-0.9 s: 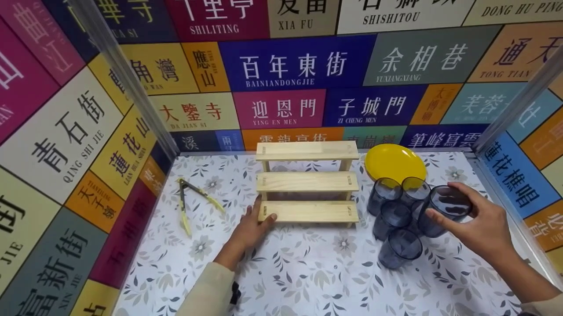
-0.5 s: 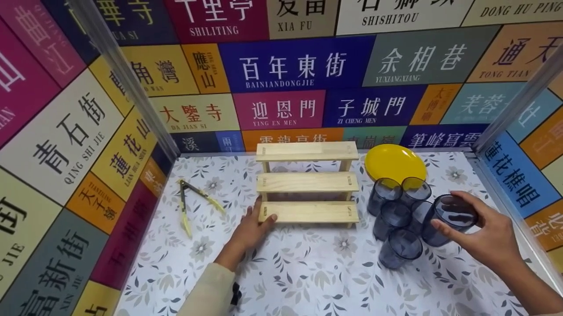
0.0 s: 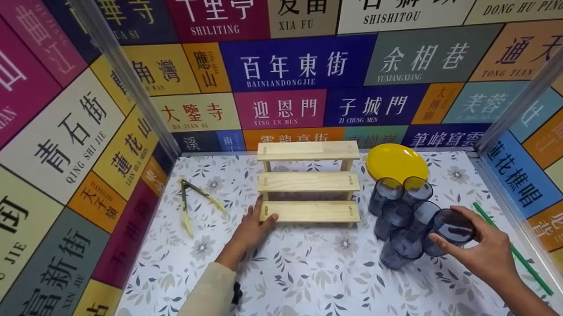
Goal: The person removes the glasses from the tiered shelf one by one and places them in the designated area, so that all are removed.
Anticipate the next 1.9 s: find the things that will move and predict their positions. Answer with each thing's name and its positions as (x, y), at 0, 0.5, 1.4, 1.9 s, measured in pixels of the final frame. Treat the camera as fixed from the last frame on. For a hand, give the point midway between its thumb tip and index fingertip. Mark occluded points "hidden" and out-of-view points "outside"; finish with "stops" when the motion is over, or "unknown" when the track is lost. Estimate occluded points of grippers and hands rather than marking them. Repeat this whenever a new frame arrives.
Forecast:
dark blue translucent glass: (448, 232) (447, 243) (439, 247) (436, 246)
right hand: (444, 216) (444, 229) (439, 233) (438, 234)

